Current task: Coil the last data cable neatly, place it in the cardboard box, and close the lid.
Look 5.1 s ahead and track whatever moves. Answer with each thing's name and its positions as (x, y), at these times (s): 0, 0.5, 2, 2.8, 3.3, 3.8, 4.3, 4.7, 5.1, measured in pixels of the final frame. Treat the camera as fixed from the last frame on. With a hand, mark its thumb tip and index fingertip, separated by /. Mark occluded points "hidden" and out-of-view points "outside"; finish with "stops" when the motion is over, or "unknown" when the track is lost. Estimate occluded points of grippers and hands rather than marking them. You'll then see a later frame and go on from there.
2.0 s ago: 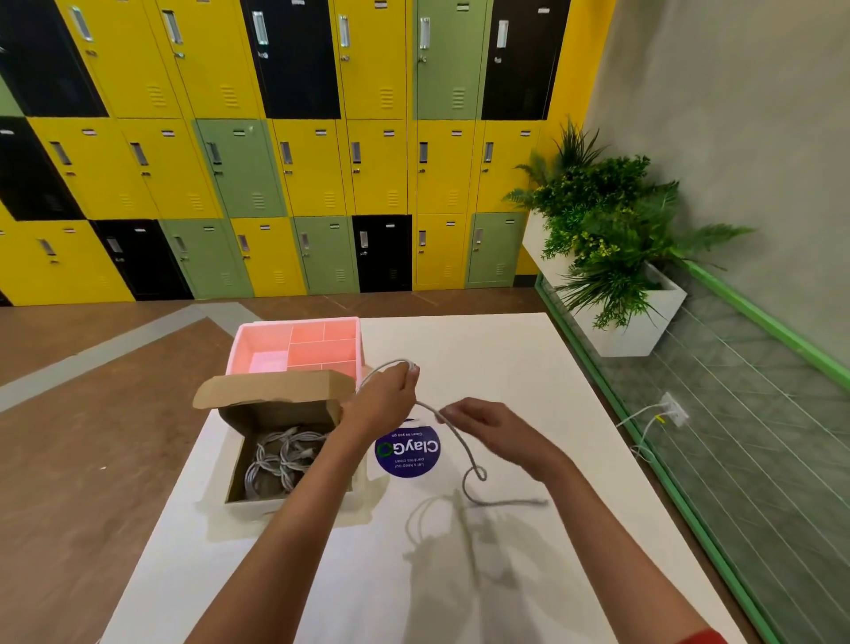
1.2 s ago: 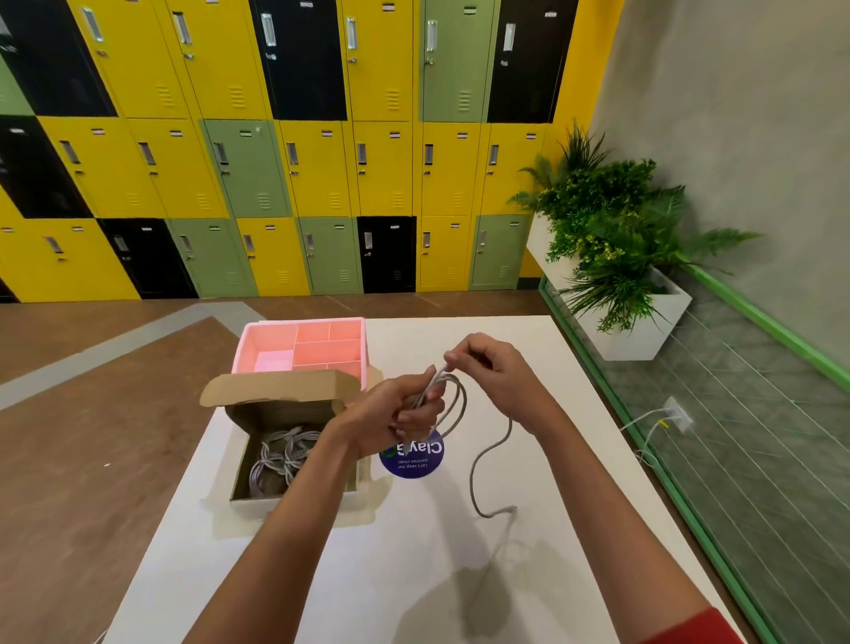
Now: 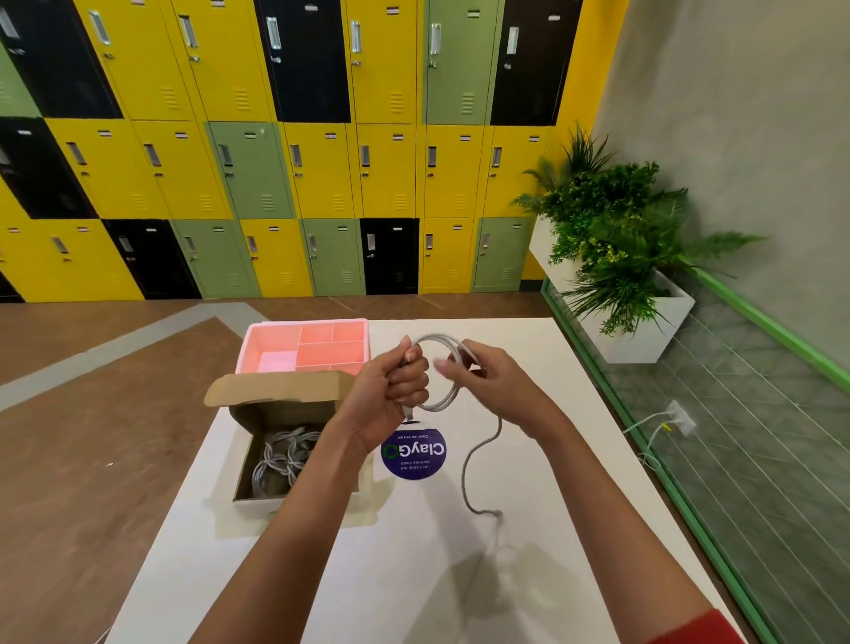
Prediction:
gray data cable: (440, 376) (443, 374) (446, 366) (414, 360) (434, 396) (458, 415) (468, 407) (457, 390) (454, 380)
left hand: (411, 339)/(411, 362) (417, 335)/(423, 358) (420, 330)/(450, 336) (425, 330)/(422, 304) (450, 381)/(468, 362) (464, 388)/(502, 401) (461, 372)/(459, 392) (439, 350)/(438, 374) (436, 340)/(439, 371)
right hand: (439, 356)/(449, 374) (451, 363)/(447, 368) (472, 335)/(465, 354) (446, 434)/(441, 448) (464, 371)/(475, 397) (470, 351)/(474, 362) (476, 352)/(466, 400) (472, 353)/(480, 399) (470, 347)/(476, 389)

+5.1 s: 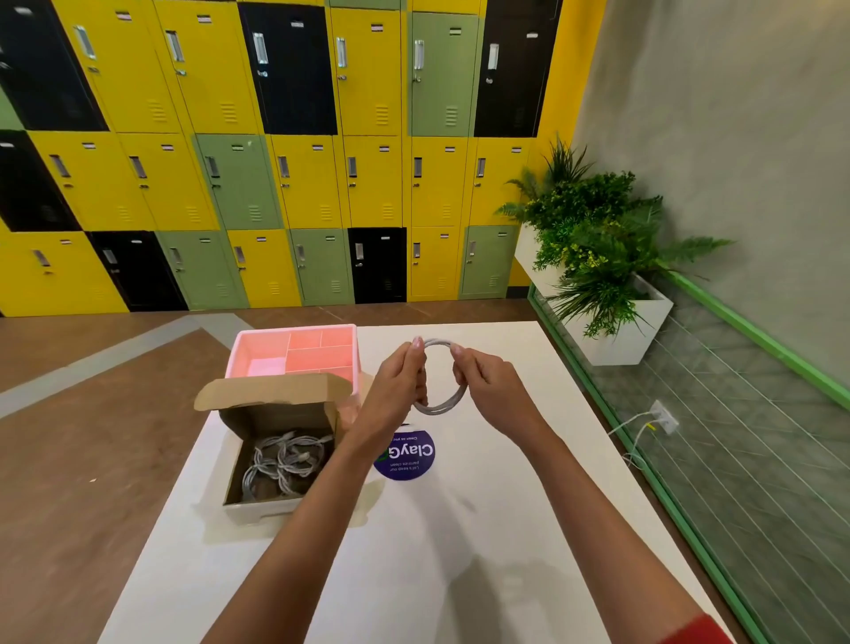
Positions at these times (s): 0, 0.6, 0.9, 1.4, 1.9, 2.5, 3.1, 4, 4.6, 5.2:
gray data cable: (438, 377) (419, 370) (431, 384) (428, 390) (431, 386) (422, 374) (408, 372) (406, 383) (435, 388) (439, 390)
left hand: (421, 339)/(423, 368) (400, 332)/(390, 357) (420, 346)/(404, 375) (424, 352)/(407, 379) (422, 346)/(418, 376) (396, 332)/(420, 355) (383, 330)/(396, 356) (374, 337)/(391, 367) (421, 337)/(403, 373) (435, 345)/(427, 383)
right hand: (453, 345)/(459, 385) (462, 398)/(456, 407) (479, 337)/(478, 335) (466, 323)/(464, 312) (435, 338)/(433, 361) (432, 380)/(458, 346) (424, 381)/(419, 370) (413, 351)/(401, 370) (472, 298)/(454, 312) (473, 328)/(459, 318)

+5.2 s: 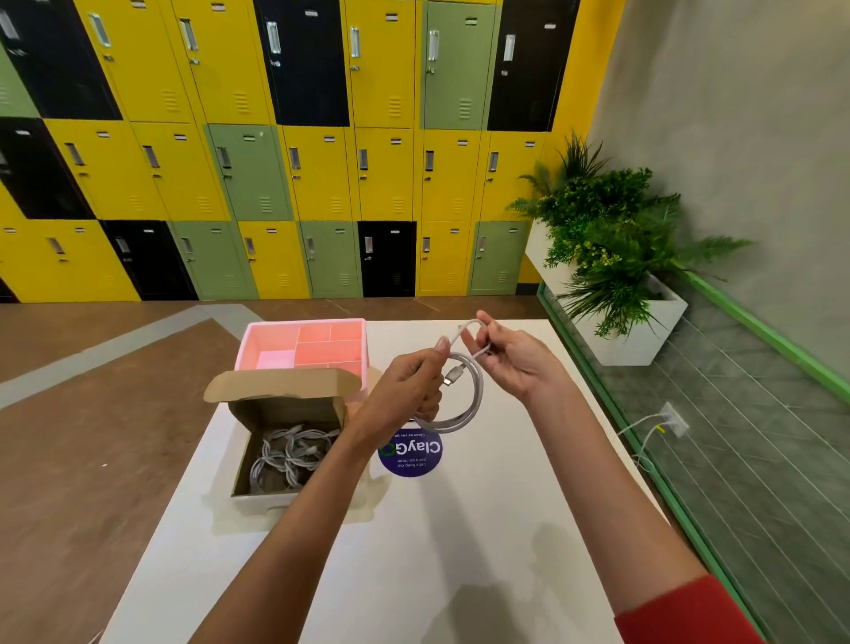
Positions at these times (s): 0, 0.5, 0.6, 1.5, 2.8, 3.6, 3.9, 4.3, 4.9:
gray data cable: (450, 389) (439, 379) (439, 379) (425, 368) (437, 379) (442, 376) (439, 373) (437, 366) (426, 366)
left hand: (448, 343)/(439, 382) (434, 333)/(442, 367) (434, 333)/(444, 366) (414, 324)/(424, 351) (397, 336)/(413, 380) (403, 325)/(435, 376) (446, 343)/(432, 355) (443, 339)/(441, 336) (427, 334)/(427, 338)
right hand: (486, 327)/(472, 316) (454, 352)/(448, 350) (455, 341)/(445, 351) (430, 373)/(435, 361) (487, 323)/(467, 334) (493, 328)/(473, 334) (488, 325)/(466, 331) (479, 327)/(459, 331) (474, 339)/(460, 341)

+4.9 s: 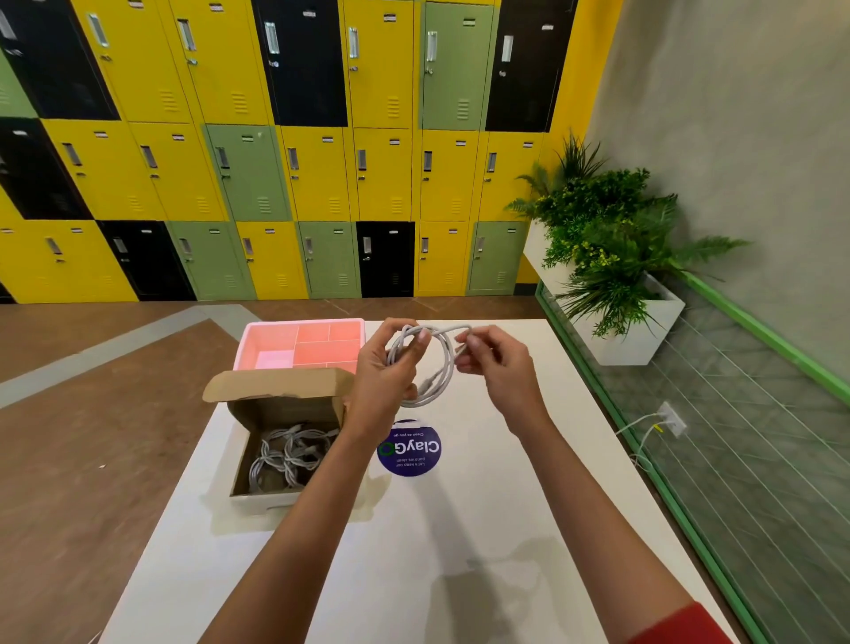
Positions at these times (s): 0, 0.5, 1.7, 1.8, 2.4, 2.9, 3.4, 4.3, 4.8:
gray data cable: (425, 365) (437, 361) (414, 368) (413, 369) (402, 380) (414, 371) (422, 377) (427, 383) (437, 381)
left hand: (426, 333)/(426, 337) (442, 329)/(442, 334) (416, 336)/(412, 343) (414, 337)/(409, 344) (403, 349)/(402, 354) (402, 344)/(404, 347) (435, 356)/(431, 342) (436, 355)/(430, 354) (447, 353)/(443, 352)
right hand: (472, 338)/(458, 341) (471, 327)/(454, 320) (422, 391)/(443, 371) (422, 396)/(433, 387) (430, 398)/(424, 402) (447, 362)/(447, 375) (458, 353)/(459, 363) (459, 361)/(455, 358) (466, 345)/(459, 343)

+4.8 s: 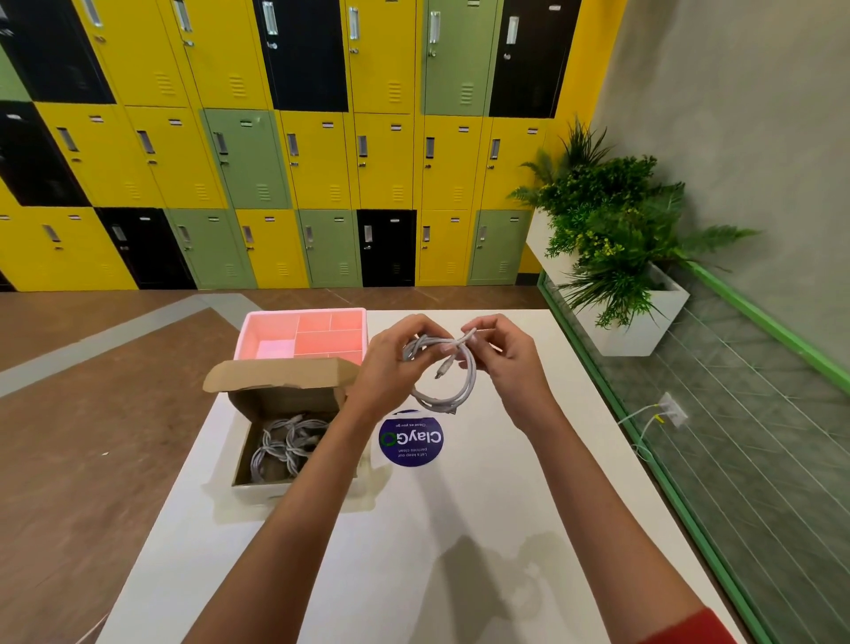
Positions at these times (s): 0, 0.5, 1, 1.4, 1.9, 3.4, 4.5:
gray data cable: (441, 372) (429, 372) (430, 376) (425, 374) (424, 354) (456, 346) (465, 375)
left hand: (451, 344)/(447, 342) (438, 341)/(430, 339) (439, 347)/(428, 348) (429, 344)/(422, 349) (434, 330)/(430, 327) (424, 348)/(413, 341) (431, 363)/(445, 356)
right hand: (471, 336)/(463, 334) (454, 342)/(452, 360) (447, 385)/(450, 358) (444, 366)/(459, 349) (467, 371)/(458, 364) (455, 366)/(470, 357) (444, 377)/(465, 371)

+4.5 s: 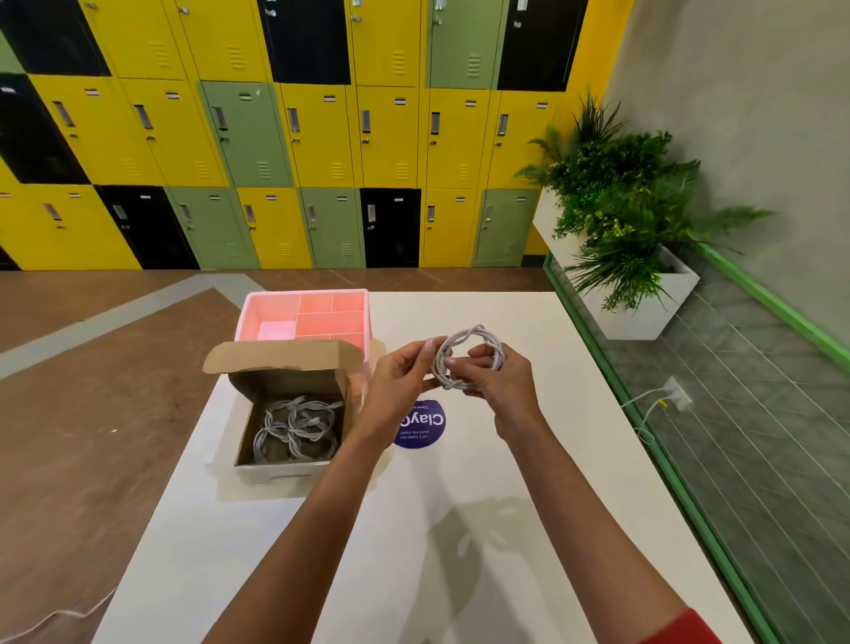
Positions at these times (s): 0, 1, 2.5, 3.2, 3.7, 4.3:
gray data cable: (467, 359) (468, 456) (296, 411) (298, 423) hidden hidden
left hand: (433, 346)/(447, 339) (445, 430)/(447, 426) (274, 412)/(274, 407) (233, 385)/(197, 348) (217, 442)/(232, 391) (245, 468)/(240, 430)
right hand: (446, 360)/(467, 355) (480, 436)/(477, 440) (331, 417)/(330, 407) (342, 376)/(343, 337) (348, 435)/(332, 386) (300, 453)/(336, 398)

